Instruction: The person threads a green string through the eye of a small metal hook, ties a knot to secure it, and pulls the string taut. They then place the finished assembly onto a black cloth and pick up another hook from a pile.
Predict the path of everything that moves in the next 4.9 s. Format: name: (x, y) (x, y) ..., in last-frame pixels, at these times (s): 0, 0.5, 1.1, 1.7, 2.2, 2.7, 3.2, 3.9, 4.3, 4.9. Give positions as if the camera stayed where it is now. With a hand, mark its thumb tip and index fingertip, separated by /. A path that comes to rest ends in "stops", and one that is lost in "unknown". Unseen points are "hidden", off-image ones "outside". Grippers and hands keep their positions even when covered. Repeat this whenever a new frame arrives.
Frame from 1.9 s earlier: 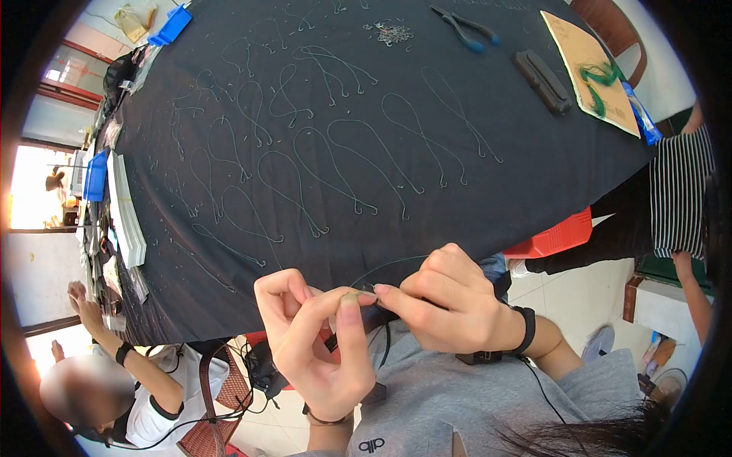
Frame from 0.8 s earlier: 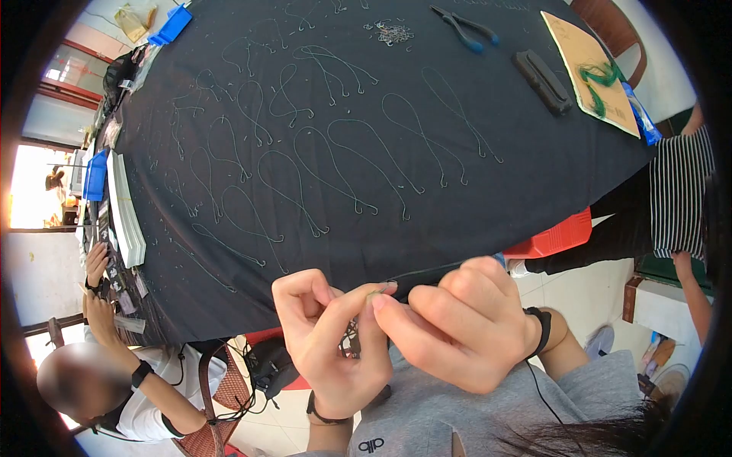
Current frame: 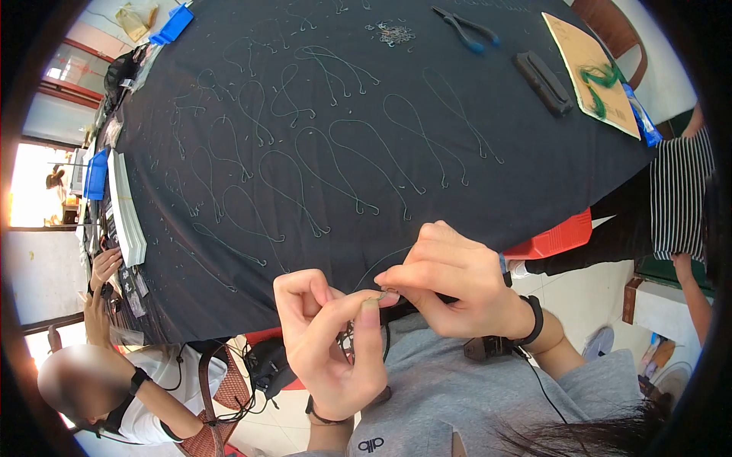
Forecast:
green string with small metal hooks: (385, 258) (387, 260) (379, 286) (375, 281) (378, 281) (393, 274) (432, 247) (474, 211) (477, 209) (483, 211)
left hand: (368, 305)/(376, 298) (355, 299)/(366, 287) (355, 291)/(366, 284) (366, 283)/(373, 284) (363, 284)/(371, 283) (369, 287)/(376, 288) (365, 287)/(373, 290) (363, 290)/(367, 290) (358, 285)/(364, 286) (362, 290)/(374, 290)
right hand: (396, 288)/(392, 277) (402, 313)/(392, 299) (402, 321)/(400, 305) (388, 282)/(378, 277) (390, 280)/(392, 274) (410, 263)/(421, 259) (493, 203)/(502, 204) (596, 112)/(592, 122) (609, 108)/(603, 118) (609, 106)/(605, 116)

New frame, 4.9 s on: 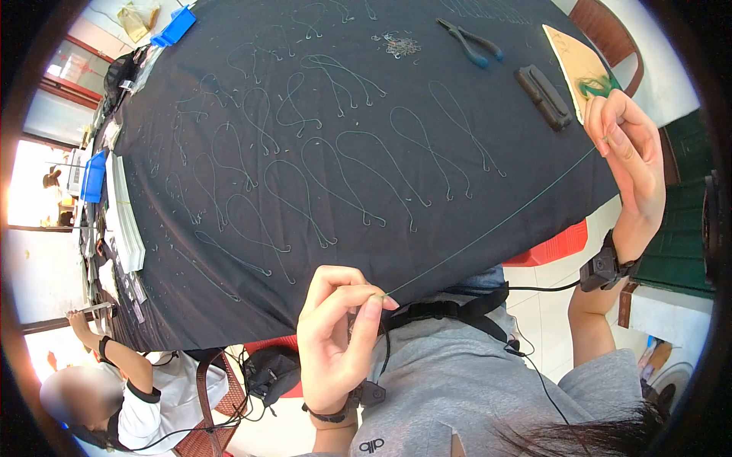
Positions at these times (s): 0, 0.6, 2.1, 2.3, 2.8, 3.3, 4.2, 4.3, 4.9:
green string with small metal hooks: (494, 226) (499, 221) (493, 215) (492, 215) (490, 214) (457, 190) (443, 213) (439, 226) (425, 230)
left hand: (376, 301)/(387, 301) (378, 302)/(385, 302) (369, 303)/(379, 298) (367, 305)/(378, 296) (370, 303)/(376, 300) (355, 309)/(361, 299) (382, 313)/(390, 304) (387, 308)/(395, 301) (432, 307)/(433, 301)
right hand: (611, 127)/(607, 135) (618, 117)/(613, 124) (628, 84)/(626, 98) (626, 82)/(625, 98) (626, 81)/(625, 99) (618, 94)/(615, 109) (549, 219)/(558, 210) (532, 239)/(540, 228) (460, 315)/(463, 285)

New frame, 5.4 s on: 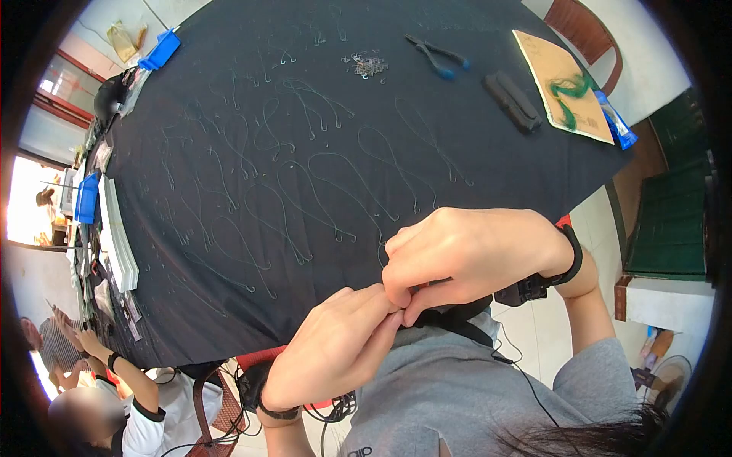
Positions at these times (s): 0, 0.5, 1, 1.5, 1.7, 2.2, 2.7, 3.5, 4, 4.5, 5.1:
green string with small metal hooks: (380, 243) (383, 254) (377, 268) (393, 346) (415, 344) (428, 298) (421, 225) (425, 180) (422, 195) (409, 288) (381, 270)
left hand: (396, 319)/(402, 313) (394, 328)/(400, 324) (381, 332)/(378, 329) (408, 343)/(408, 314) (397, 342)/(405, 338) (348, 292)/(363, 296) (341, 244)/(360, 246) (354, 240)/(374, 222) (361, 245)/(369, 216) (357, 238)/(361, 209) (368, 235)/(367, 217)
right hand: (416, 322)/(416, 293) (416, 320)/(417, 299) (409, 325)/(408, 318) (414, 351)/(419, 340) (441, 341)/(446, 334) (497, 300)/(510, 292) (493, 223)/(500, 217) (485, 142)/(489, 137) (487, 187)/(497, 177) (461, 366)/(474, 344) (412, 328)/(409, 316)

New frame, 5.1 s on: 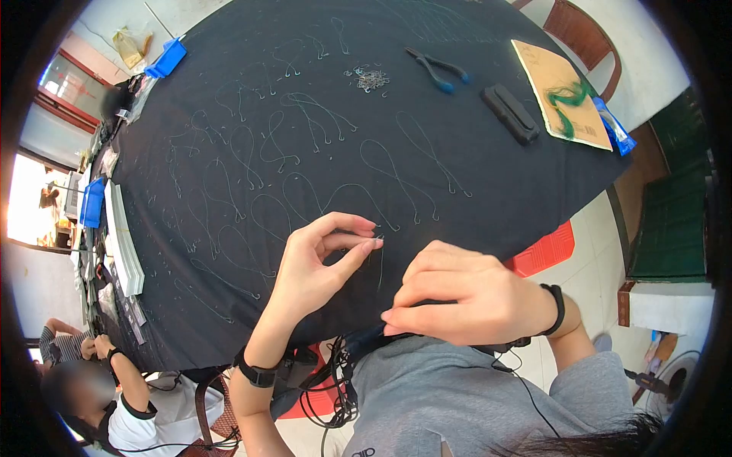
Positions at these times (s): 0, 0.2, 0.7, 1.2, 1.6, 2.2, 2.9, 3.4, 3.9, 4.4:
green string with small metal hooks: (381, 278) (367, 280) (363, 296) (346, 202) (339, 205) (361, 193) (361, 188) (355, 192) stops
thin green string: hidden hidden hidden hidden hidden hidden hidden (541, 20) hidden (624, 133)
left hand: (370, 245)/(369, 228) (369, 243)/(366, 228) (370, 252)/(368, 237) (389, 290)/(405, 269) (389, 299)/(407, 269) (379, 282)/(398, 254) (370, 284)/(400, 259) (377, 279)/(393, 263) (357, 303)/(375, 286) (369, 303)/(388, 291)
right hand: (410, 333)/(407, 321) (380, 354)/(372, 339) (409, 367)/(405, 353) (404, 239)/(415, 223) (375, 215)/(387, 201) (376, 185)/(389, 173) (648, 200)/(647, 188) (497, 31)/(499, 32) (487, 122)/(487, 114) (497, 185)/(498, 175)

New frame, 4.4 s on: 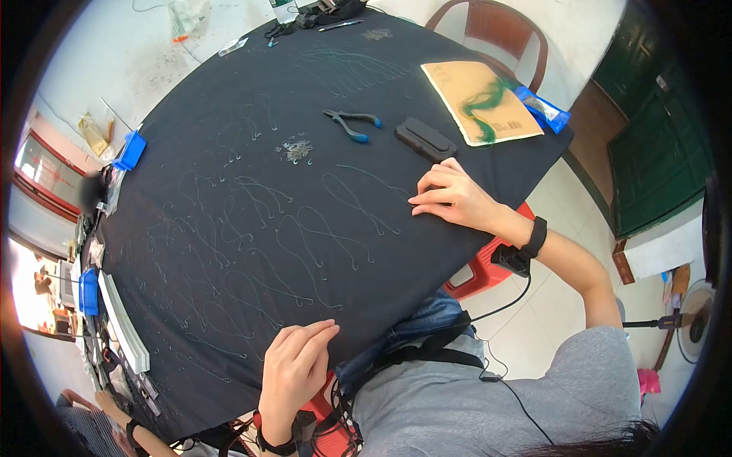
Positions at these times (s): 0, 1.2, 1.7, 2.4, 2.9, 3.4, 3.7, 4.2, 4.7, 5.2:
thin green string: (375, 177) hidden (262, 15) (268, 7) (249, 33) (262, 31) stops
thin green string: hidden hidden hidden (339, 71) (339, 71) (329, 77) (329, 78) (303, 64) (261, 125) (262, 144)
left hand: (323, 342)/(333, 330) (172, 371)/(150, 334) unknown
right hand: (419, 215)/(418, 206) (445, 182)/(442, 176) (510, 1)/outside (342, 79)/(346, 76) (337, 93)/(342, 91) (339, 94)/(341, 90) (338, 93)/(340, 90) (290, 65)/(295, 64) (242, 102)/(238, 87) (243, 95)/(244, 83)

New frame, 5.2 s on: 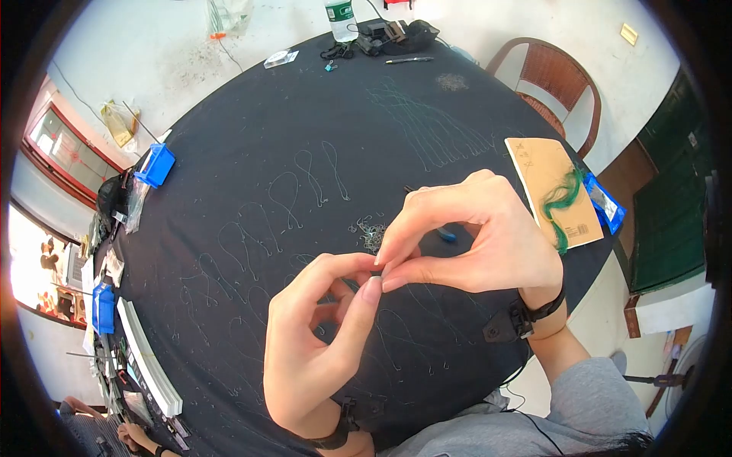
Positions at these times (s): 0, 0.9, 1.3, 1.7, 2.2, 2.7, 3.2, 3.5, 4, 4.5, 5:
thin green string: (381, 291) (379, 283) (364, 269) (355, 271) (364, 265) (365, 256) (376, 265) (377, 267) (376, 262) (365, 242) (352, 261)
left hand: (373, 285)/(373, 261) (365, 281)/(361, 270) (353, 271)/(347, 264) (340, 267)/(336, 253) (343, 269)/(341, 255) (347, 274)/(355, 259) (355, 280)/(364, 268) (372, 279)/(382, 271) (358, 273)/(370, 263) (334, 269)/(349, 259) (324, 271)/(338, 261)
right hand: (396, 278)/(398, 257) (391, 277)/(396, 247) (380, 255)/(378, 246) (374, 246)/(364, 278) (381, 259)/(370, 262) (376, 243)/(378, 247) (381, 254)/(384, 257) (386, 255)/(391, 252) (385, 254)/(388, 253) (373, 233)/(378, 237) (397, 253)/(392, 242)

